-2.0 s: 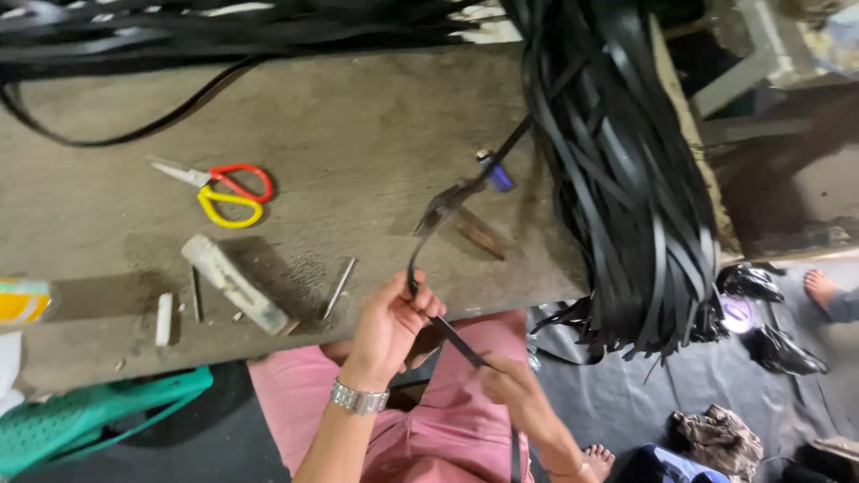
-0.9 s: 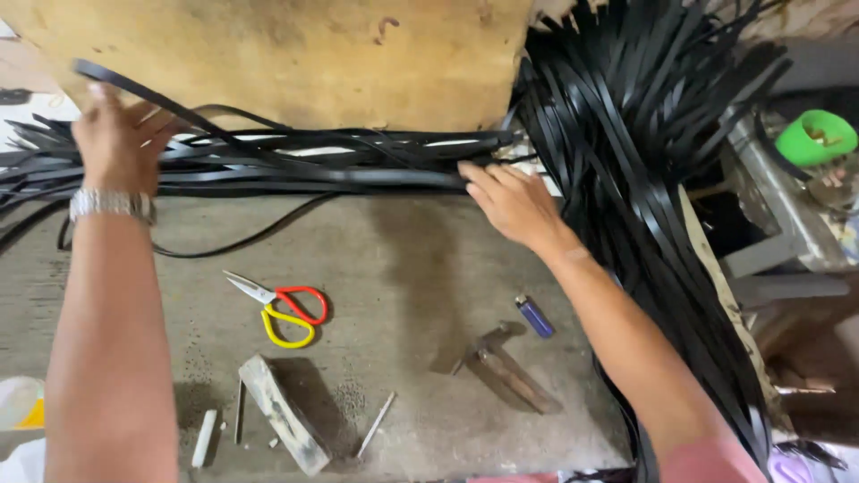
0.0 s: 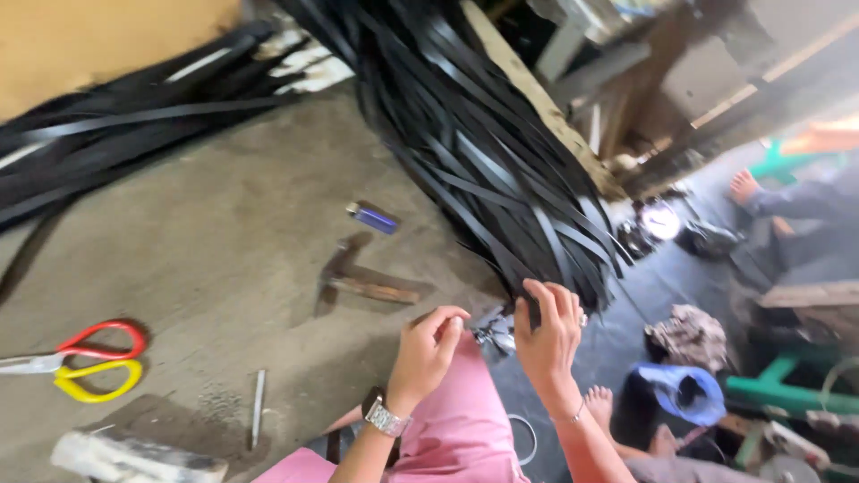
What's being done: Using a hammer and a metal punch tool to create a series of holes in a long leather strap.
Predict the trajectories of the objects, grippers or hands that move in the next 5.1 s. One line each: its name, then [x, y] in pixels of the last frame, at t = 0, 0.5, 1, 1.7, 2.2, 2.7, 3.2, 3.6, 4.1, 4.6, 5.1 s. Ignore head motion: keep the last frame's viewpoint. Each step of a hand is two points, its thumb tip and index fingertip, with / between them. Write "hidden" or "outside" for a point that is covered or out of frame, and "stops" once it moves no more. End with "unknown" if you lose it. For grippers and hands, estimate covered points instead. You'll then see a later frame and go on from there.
long black leather strap: hidden [481, 223] [416, 229] [275, 229] [259, 246] [215, 269] [216, 251] stops
thin silver metal punch: [256, 409] [256, 409] [256, 409] [256, 409] [256, 409] [256, 409] [256, 409] [226, 388] [238, 393] [246, 370] [251, 362]
left hand: [457, 325]/[466, 319] [458, 333]/[465, 322] [439, 385]/[456, 379] [339, 409]/[355, 422] [342, 404]/[364, 415] [337, 409]/[355, 418] [318, 404]/[317, 423] [263, 390]/[251, 393] [258, 381]/[256, 380] [255, 355]/[269, 352] [258, 351]/[274, 349]
right hand: [521, 304]/[526, 282] [531, 301]/[528, 299] [442, 341]/[422, 345] [298, 353]/[303, 326] [312, 378]/[281, 332] [293, 385]/[263, 342] [317, 397]/[273, 348] [308, 404]/[273, 353] [305, 395]/[269, 349] [309, 406]/[273, 343] [307, 404]/[274, 340]

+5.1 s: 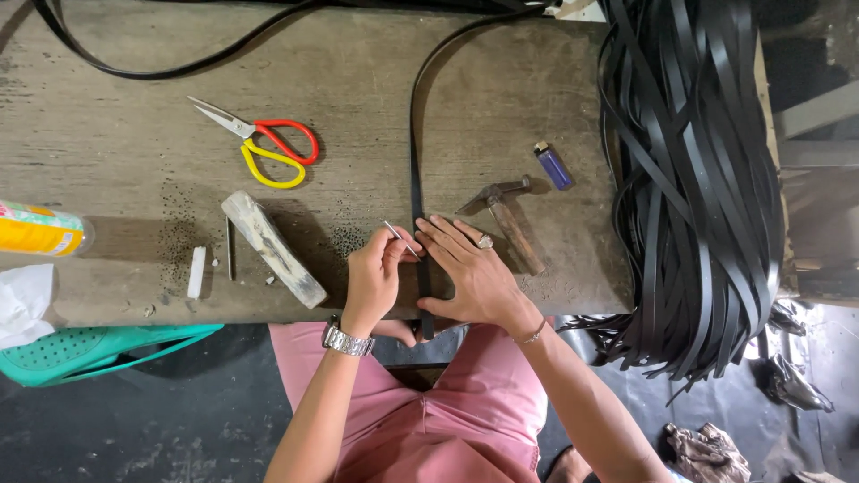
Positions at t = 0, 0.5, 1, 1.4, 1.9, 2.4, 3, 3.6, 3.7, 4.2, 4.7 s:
hammer with wooden handle: [509, 221] [509, 221] [509, 221] [509, 221] [509, 221] [509, 221] [514, 222] [495, 277] [515, 282] [526, 217] [529, 216]
thin silver metal punch: [403, 240] [407, 241] [407, 244] [407, 246] [409, 247] [413, 250] [418, 261] [423, 262] [424, 262] [424, 265] [382, 240]
left hand: [398, 235]/[408, 242] [406, 240]/[416, 247] [408, 243]/[418, 248] [408, 245]/[417, 251] [409, 246]/[418, 253] [415, 249]/[422, 257] [418, 253]/[428, 264] [419, 255]/[426, 267] [420, 255]/[428, 266] [423, 257]/[431, 263] [390, 238]/[402, 245]
right hand: [411, 303]/[417, 234] [412, 301]/[418, 235] [413, 301]/[419, 235] [413, 303]/[418, 236] [413, 303]/[418, 237] [412, 305]/[417, 239] [512, 237]/[532, 232] [483, 300]/[499, 300] [478, 298]/[505, 297] [526, 237]/[539, 216] [419, 285]/[425, 245]

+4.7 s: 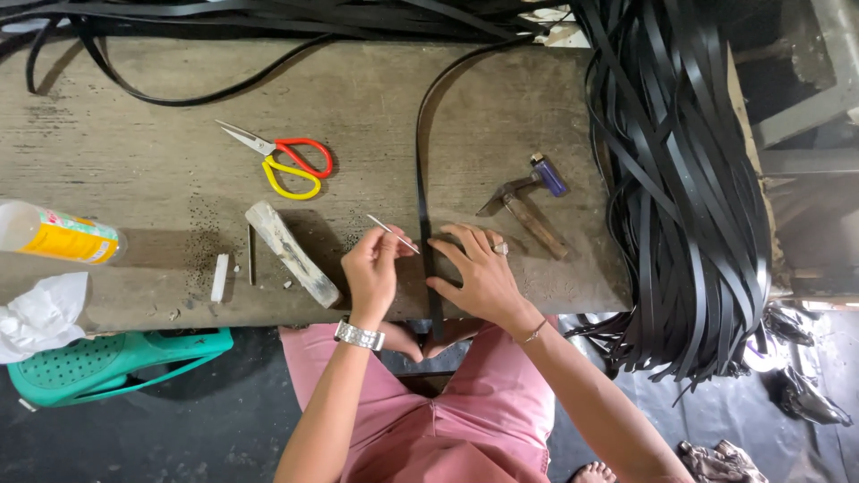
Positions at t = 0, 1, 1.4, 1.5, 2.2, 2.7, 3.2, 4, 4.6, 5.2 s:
hammer with wooden handle: [528, 217] [528, 217] [528, 217] [528, 217] [501, 226] [477, 243] [517, 214] stops
thin silver metal punch: [393, 235] [418, 242] [430, 248] [430, 248] [428, 250] [433, 250] [434, 251] [414, 238] [421, 240] [431, 246]
left hand: [400, 237]/[411, 244] [421, 245]/[427, 250] [431, 250]/[430, 256] [430, 250]/[429, 255] [431, 250]/[427, 254] [433, 252]/[426, 258] [434, 253]/[430, 257] [422, 241]/[423, 247] [430, 246]/[429, 249] [434, 250]/[428, 254]
right hand: [427, 282]/[432, 244] [428, 288]/[433, 249] [427, 290]/[437, 251] [429, 289]/[437, 249] [496, 243]/[510, 252] [474, 272]/[488, 257] [516, 231]/[528, 210] [430, 286]/[432, 247] [431, 288]/[433, 249] [511, 229]/[531, 233]

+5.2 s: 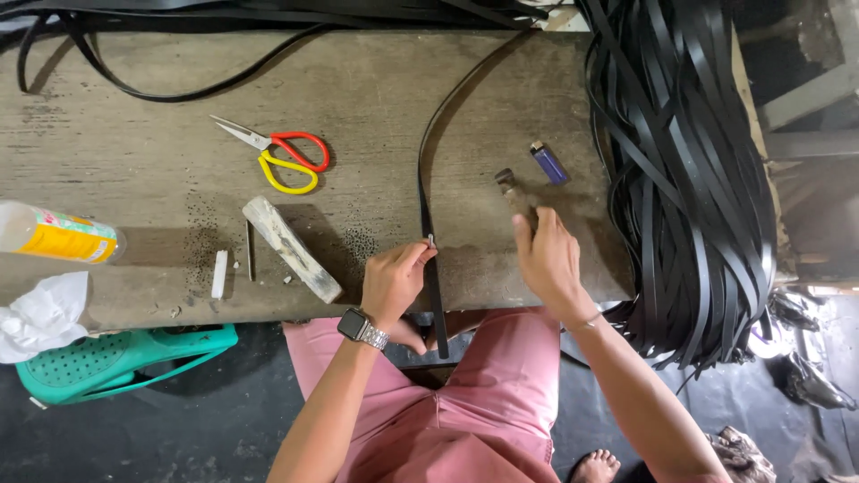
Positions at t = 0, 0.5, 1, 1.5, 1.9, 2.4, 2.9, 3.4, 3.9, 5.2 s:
hammer with wooden handle: [521, 205] [489, 237] [515, 210] [521, 208] [521, 208] [521, 208] [521, 208] [501, 215] [503, 246] [519, 209]
thin silver metal punch: [431, 241] [429, 245] [431, 245] [408, 232] [413, 233] [415, 234] [422, 236] [427, 241] [429, 240] [413, 234]
left hand: [434, 245]/[428, 249] [429, 246]/[427, 252] [429, 244]/[428, 249] [414, 236]/[418, 243] [419, 237]/[423, 242] [421, 236]/[424, 243] [422, 241]/[426, 246] [426, 244]/[430, 248] [425, 244]/[432, 243] [417, 237]/[423, 243]
right hand: [512, 223]/[532, 226] [488, 266]/[497, 254] [513, 227]/[528, 215] [423, 276]/[426, 234] [426, 289]/[428, 240] [427, 288]/[431, 243] [445, 265]/[450, 230] [500, 238]/[516, 248] [490, 272]/[505, 269] [428, 290]/[429, 241]

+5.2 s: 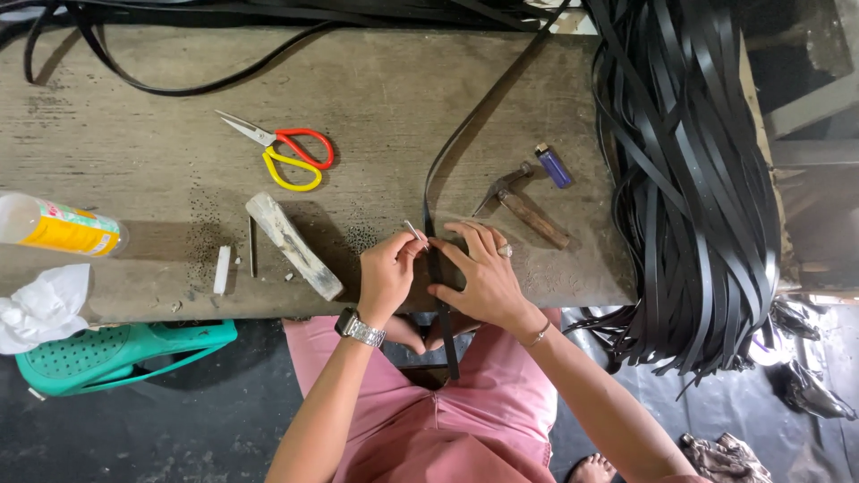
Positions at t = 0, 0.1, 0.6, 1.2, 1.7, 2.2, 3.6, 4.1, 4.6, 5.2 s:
hammer with wooden handle: [523, 211] [523, 211] [523, 211] [523, 211] [516, 208] [475, 241] [515, 211] stops
right hand: [430, 291]/[432, 242] [431, 291]/[433, 241] [429, 291]/[432, 241] [429, 291]/[434, 243] [515, 223]/[532, 212] [472, 264]/[488, 250] [431, 294]/[438, 256] stops

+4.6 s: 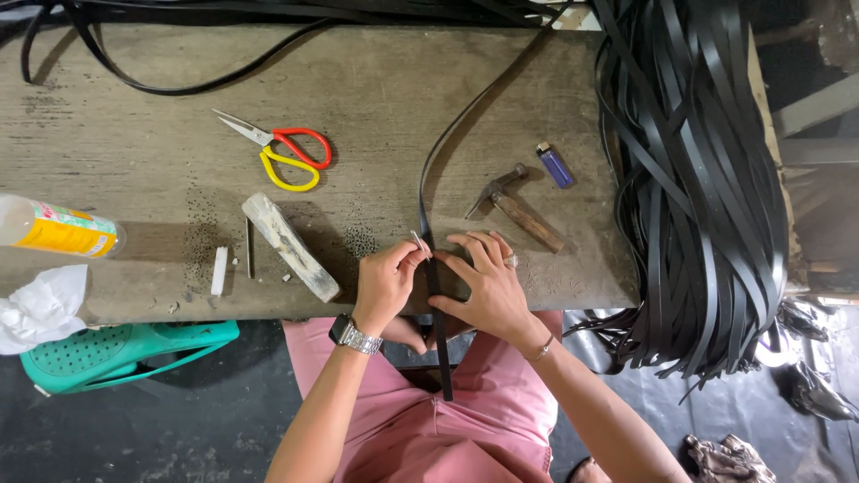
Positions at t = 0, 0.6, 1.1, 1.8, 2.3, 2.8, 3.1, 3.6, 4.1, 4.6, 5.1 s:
hammer with wooden handle: [519, 215] [519, 215] [519, 215] [471, 255] [478, 251] [516, 216] stops
thin silver metal punch: [420, 243] [424, 244] [427, 249] [433, 254] [435, 252] [431, 251] [404, 226] [413, 233] [418, 239] [418, 240] [426, 246]
left hand: [427, 249]/[427, 253] [429, 249]/[427, 255] [429, 251]/[430, 258] [428, 252]/[432, 256] [430, 253]/[434, 254] [426, 253]/[431, 256] [408, 235]/[414, 244] [418, 237]/[422, 242] [423, 245]/[425, 250] [423, 247]/[425, 252] [427, 252]/[425, 261]
right hand: [430, 301]/[439, 255] [430, 302]/[438, 254] [442, 282]/[445, 248] [470, 276]/[490, 274] [479, 275]/[499, 282] [463, 257]/[463, 234] [428, 283]/[433, 246] [428, 298]/[438, 261] stops

